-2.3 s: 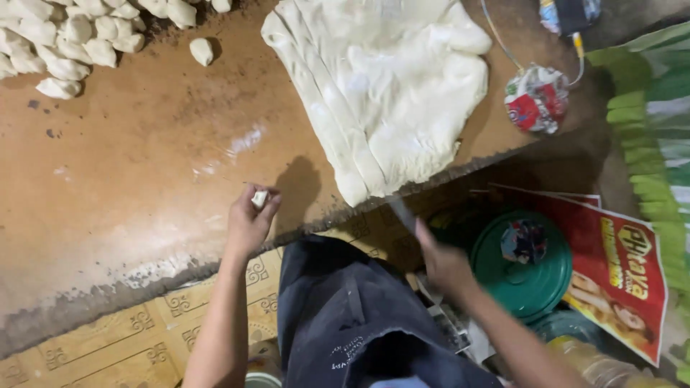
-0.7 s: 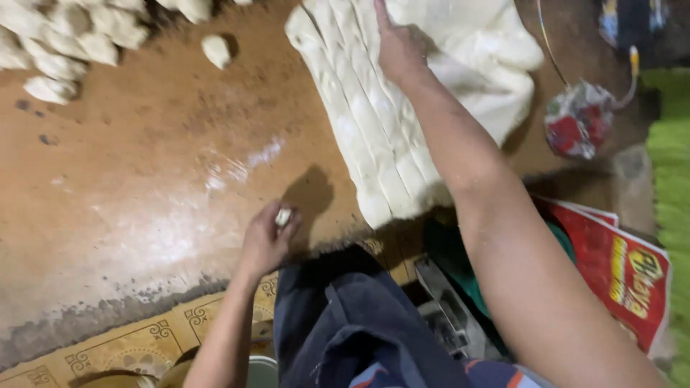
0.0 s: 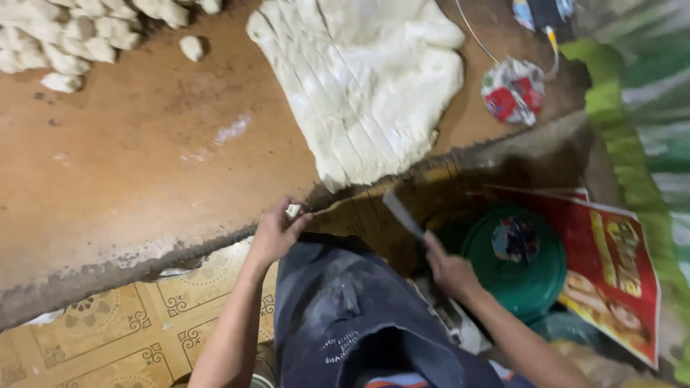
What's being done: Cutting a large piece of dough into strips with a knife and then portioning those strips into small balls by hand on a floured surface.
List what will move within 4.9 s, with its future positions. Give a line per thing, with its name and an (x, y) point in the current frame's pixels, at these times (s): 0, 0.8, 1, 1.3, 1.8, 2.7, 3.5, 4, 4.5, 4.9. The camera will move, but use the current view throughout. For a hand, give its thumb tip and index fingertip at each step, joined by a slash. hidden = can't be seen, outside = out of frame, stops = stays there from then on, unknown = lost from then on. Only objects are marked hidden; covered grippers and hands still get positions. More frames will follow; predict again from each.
knife with wooden handle: (410, 223) (389, 79) stops
long dough strip: (293, 102) (285, 102) (204, 200) (98, 195) (143, 193) (76, 201) (50, 201) (104, 200) (92, 202) (64, 202)
small dough scrap: (293, 210) (232, 45) outside outside hidden hidden hidden hidden hidden hidden
left hand: (311, 216)/(303, 208) (230, 66)/(244, 35) outside outside (196, 215)/(185, 184) (173, 167)/(161, 150) (133, 176)/(91, 124) (192, 200)/(192, 196) (190, 181)/(191, 185) (161, 185)/(136, 148)
right hand: (433, 251)/(423, 228) (302, 150)/(315, 117) (295, 154)/(300, 122) (223, 165)/(212, 146) (225, 133)/(235, 133) (112, 171)/(99, 142) (94, 179)/(78, 164) (180, 151)/(186, 137) (154, 166)/(160, 155) (130, 183)/(127, 172)

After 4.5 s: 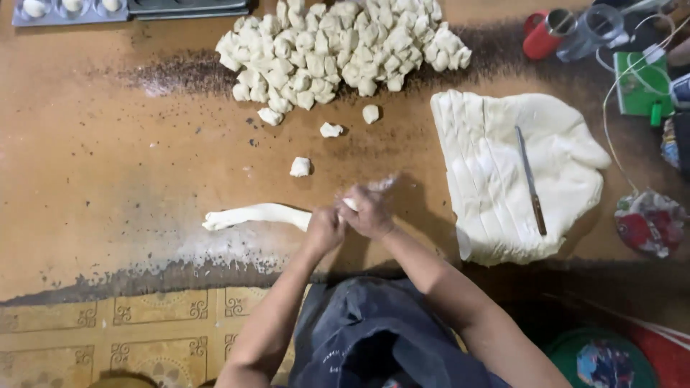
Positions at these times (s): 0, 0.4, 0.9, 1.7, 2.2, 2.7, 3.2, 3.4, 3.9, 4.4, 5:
long dough strip: (275, 214) (264, 211) (252, 205) (260, 208) (253, 216) (251, 215) (233, 212) (246, 217) (239, 218) (333, 222) (337, 219)
left hand: (346, 219)/(344, 222) (329, 217)/(328, 185) (325, 219)/(319, 178) (329, 222)/(330, 202) (322, 214)/(318, 224) (313, 203)/(310, 199) (289, 202)/(288, 170) (304, 212)/(305, 215) (287, 211)/(287, 201) (341, 226)/(345, 219) (340, 217)/(333, 227)
right hand: (337, 203)/(344, 196) (319, 213)/(320, 203) (328, 211)/(337, 183) (328, 192)/(341, 168) (319, 186)/(327, 181) (296, 200)/(298, 189) (278, 199)/(278, 188) (292, 188)/(301, 182) (276, 203)/(274, 194) (341, 198)/(350, 178) (333, 185)/(345, 182)

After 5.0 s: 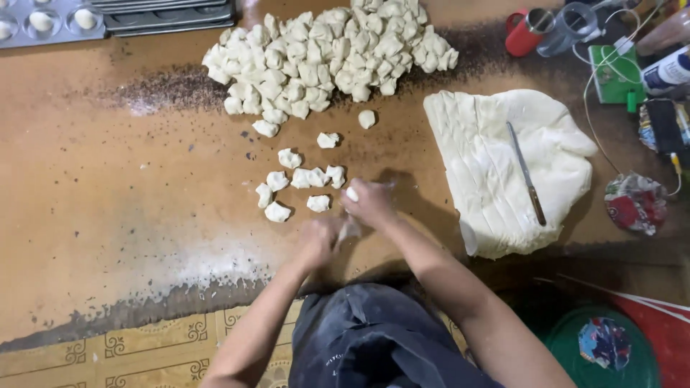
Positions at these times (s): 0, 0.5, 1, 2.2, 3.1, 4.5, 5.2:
long dough strip: (347, 228) (331, 198) hidden hidden hidden hidden hidden
long dough strip: (455, 175) (455, 175) (455, 175) (455, 175) (455, 175) (502, 237) (342, 227)
handful of dough pieces: (301, 183) (301, 183) (301, 183) (301, 183) (318, 153) hidden hidden
left hand: (350, 227)/(343, 237) (339, 211)/(336, 206) (308, 183)/(286, 172) (360, 208)/(355, 180) (310, 159)/(311, 131) (484, 213)/(490, 192) (422, 243)/(429, 215)
right hand: (339, 194)/(351, 190) (321, 205)/(322, 191) (311, 224)/(315, 181) (360, 203)/(356, 190) (319, 143)/(317, 124) (574, 219)/(607, 197) (428, 228)/(444, 220)

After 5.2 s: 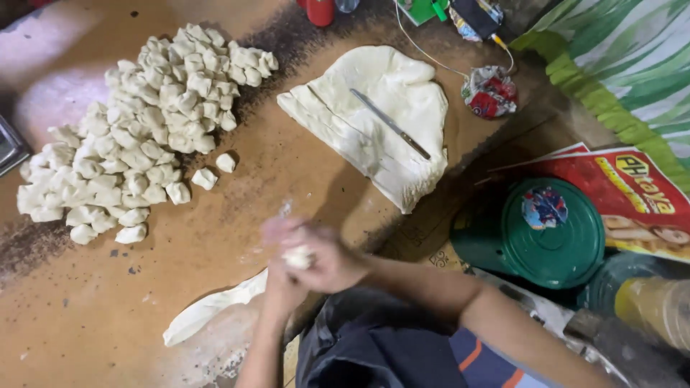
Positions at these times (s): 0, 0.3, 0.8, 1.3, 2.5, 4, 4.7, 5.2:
long dough strip: (237, 295) (234, 298) (240, 293) (234, 298) (239, 298) (239, 290) (220, 310) (225, 305)
left hand: (312, 263)/(303, 235) (280, 238)/(267, 220) (293, 231)/(283, 227) (293, 253)/(287, 256) (283, 235)/(278, 222) (295, 257)/(295, 252) (269, 263)/(255, 243) (279, 262)/(278, 273)
right hand: (285, 265)/(291, 251) (255, 241)/(254, 234) (282, 236)/(279, 218) (264, 248)/(265, 239) (270, 236)/(262, 229) (274, 229)/(270, 208) (244, 228)/(246, 215) (244, 253)/(251, 241)

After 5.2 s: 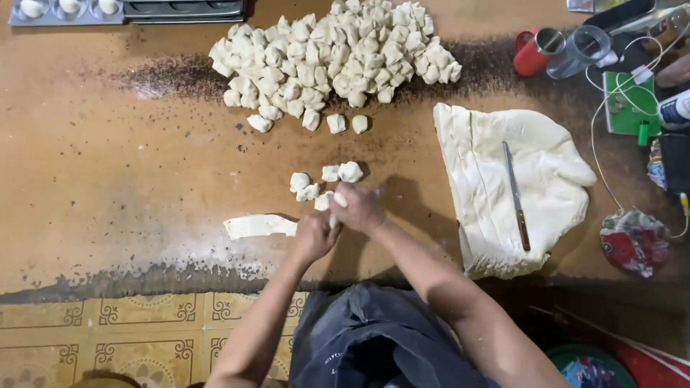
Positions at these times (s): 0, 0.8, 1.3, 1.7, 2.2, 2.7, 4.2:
long dough strip: (274, 225) (277, 227) (267, 232) (291, 235) (283, 234) (276, 238) hidden
left hand: (341, 228)/(334, 236) (333, 238)/(334, 233) (325, 218)/(329, 200) (347, 234)/(343, 215) (339, 222)/(329, 229) (320, 219)/(323, 201) (315, 213)/(311, 172)
right hand: (325, 200)/(336, 196) (326, 203)/(337, 179) (310, 215)/(307, 202) (343, 197)/(351, 175) (323, 204)/(332, 200) (311, 216)/(312, 207) (313, 219)/(315, 217)

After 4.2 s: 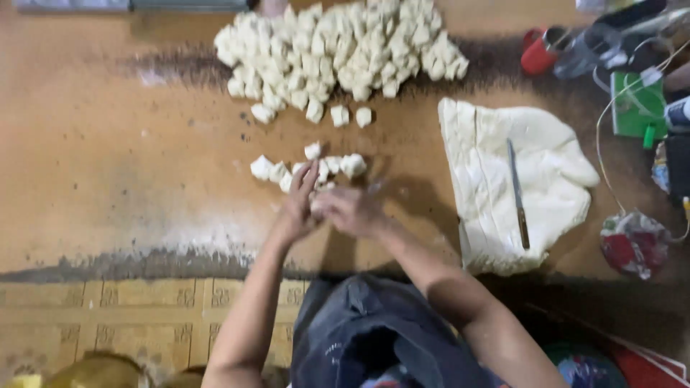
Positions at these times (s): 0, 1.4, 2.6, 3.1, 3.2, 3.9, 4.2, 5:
handful of dough pieces: (308, 168) (308, 168) (308, 168) (308, 168) (308, 168) (304, 172) (269, 51) hidden
left hand: (321, 214)/(318, 174) (329, 211)/(316, 166) (350, 220)/(351, 214) (339, 213)/(343, 180) (340, 212)/(343, 201) (296, 192)/(303, 161) (248, 77)/(226, 46) (427, 240)/(419, 216)
right hand: (319, 219)/(321, 217) (330, 223)/(328, 194) (337, 207)/(342, 203) (334, 204)/(332, 192) (330, 202)/(335, 189) (312, 190)/(304, 146) (290, 85)/(311, 19) (422, 189)/(425, 175)

